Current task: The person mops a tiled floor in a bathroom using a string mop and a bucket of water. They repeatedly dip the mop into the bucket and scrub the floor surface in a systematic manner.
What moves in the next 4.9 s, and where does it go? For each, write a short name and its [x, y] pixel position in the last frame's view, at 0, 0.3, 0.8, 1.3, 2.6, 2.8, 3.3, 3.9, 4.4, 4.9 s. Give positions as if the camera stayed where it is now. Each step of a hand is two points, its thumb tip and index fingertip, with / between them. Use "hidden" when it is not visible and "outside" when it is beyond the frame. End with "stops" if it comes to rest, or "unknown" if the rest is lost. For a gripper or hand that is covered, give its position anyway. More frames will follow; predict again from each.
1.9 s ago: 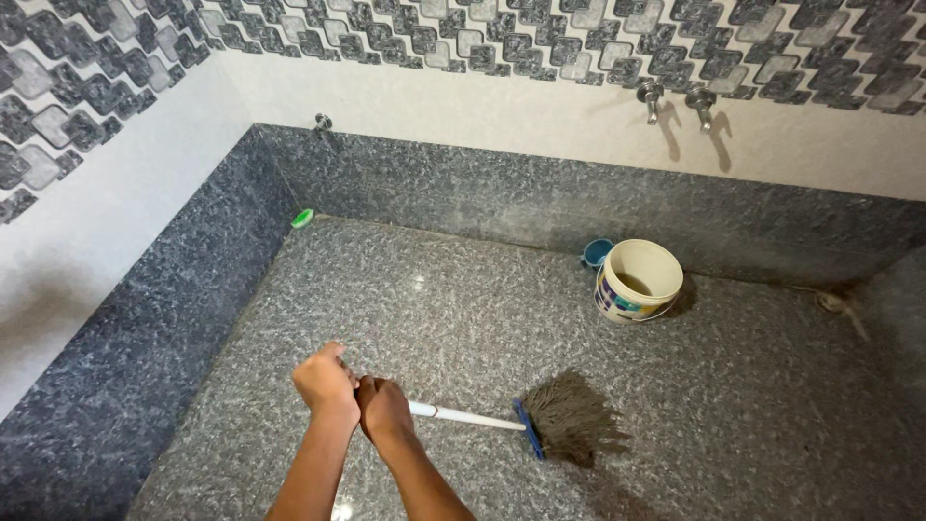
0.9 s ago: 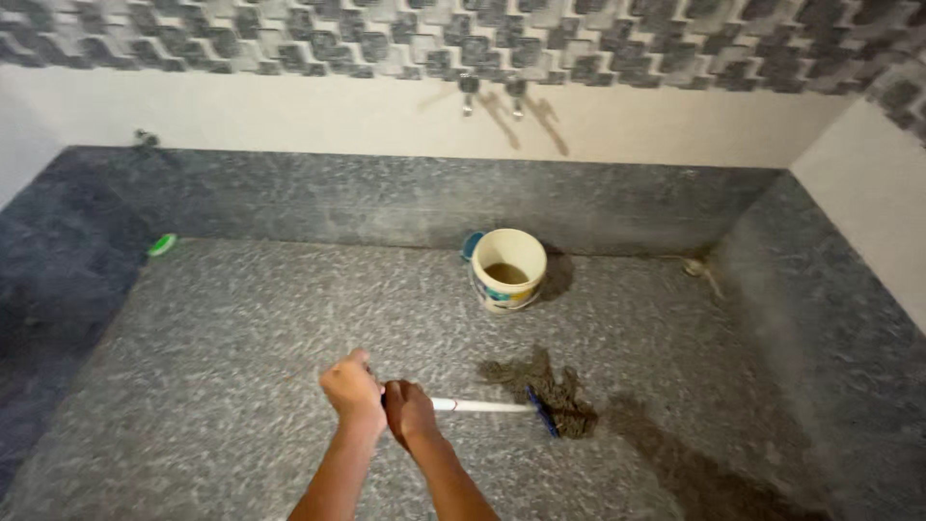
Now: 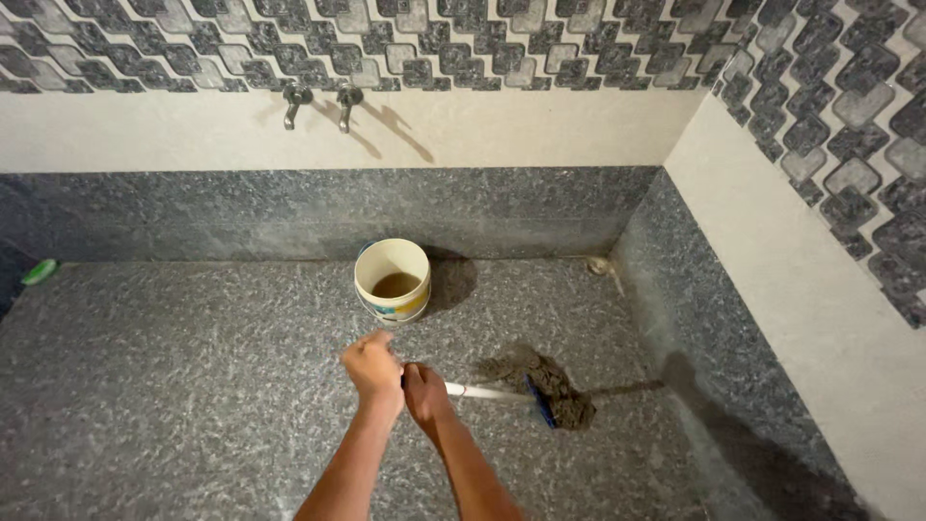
string mop with white handle: [509, 397] [515, 376] [465, 411] [327, 481] [440, 426] [440, 435] [231, 490] outside outside [190, 499]
left hand: [386, 333]/[388, 344] [397, 336]/[398, 348] [320, 382]/[319, 401] [109, 458]/[94, 490] [293, 395]/[290, 410] [318, 390]/[313, 405] [17, 476]/outside outside outside outside
right hand: [411, 367]/[403, 379] [425, 365]/[415, 378] [352, 410]/[347, 432] [171, 482]/[169, 503] [333, 418]/[330, 433] [347, 411]/[346, 433] [98, 487]/[98, 509] outside outside [40, 518]/outside

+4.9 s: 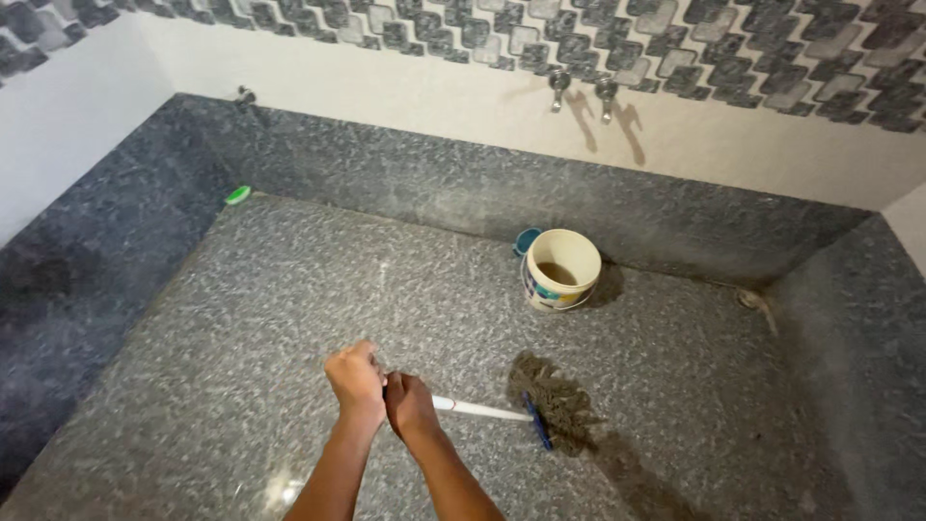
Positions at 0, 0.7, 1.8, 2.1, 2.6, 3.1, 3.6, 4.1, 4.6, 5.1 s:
string mop with white handle: [505, 414] [592, 404] [301, 350] [352, 343] [412, 331] [500, 327] [425, 292] [296, 290] [301, 313] [333, 303]
left hand: [368, 346]/[364, 365] [499, 336]/[494, 354] [159, 298]/[155, 310] [204, 291]/[198, 305] [277, 270]/[269, 283] [409, 271]/[404, 283] [326, 229]/[318, 240] [175, 215]/[168, 231] [159, 242]/[154, 256] [183, 248]/[174, 263]
right hand: [393, 373]/[387, 389] [511, 367]/[504, 386] [205, 343]/[214, 345] [238, 331]/[245, 338] [303, 294]/[301, 310] [428, 307]/[426, 321] [354, 262]/[345, 279] [217, 252]/[216, 274] [203, 275]/[203, 296] [221, 273]/[223, 302]

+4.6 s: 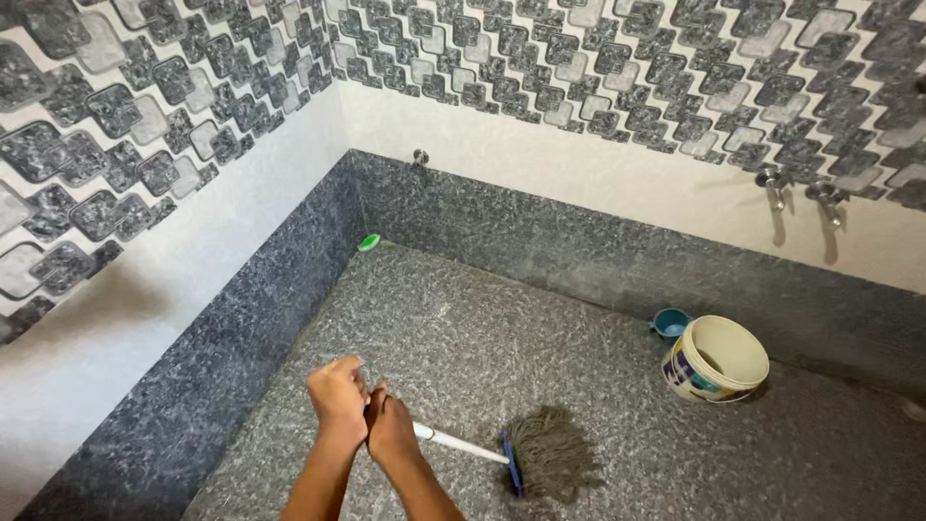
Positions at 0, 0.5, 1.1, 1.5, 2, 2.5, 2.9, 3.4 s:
string mop with white handle: [485, 453] [519, 446] [608, 465] [633, 449] [525, 389] [433, 413] [433, 413] [435, 426]
left hand: [356, 358]/[351, 376] [374, 364]/[368, 384] [481, 381]/[476, 397] [551, 393]/[547, 409] [423, 312]/[414, 327] [310, 319]/[303, 333] [292, 326]/[286, 343] [299, 332]/[291, 349]
right hand: [378, 388]/[371, 407] [399, 390]/[391, 418] [497, 407]/[487, 431] [552, 413]/[542, 429] [438, 343]/[426, 348] [334, 353]/[330, 372] [317, 361]/[315, 374] [323, 361]/[317, 381]

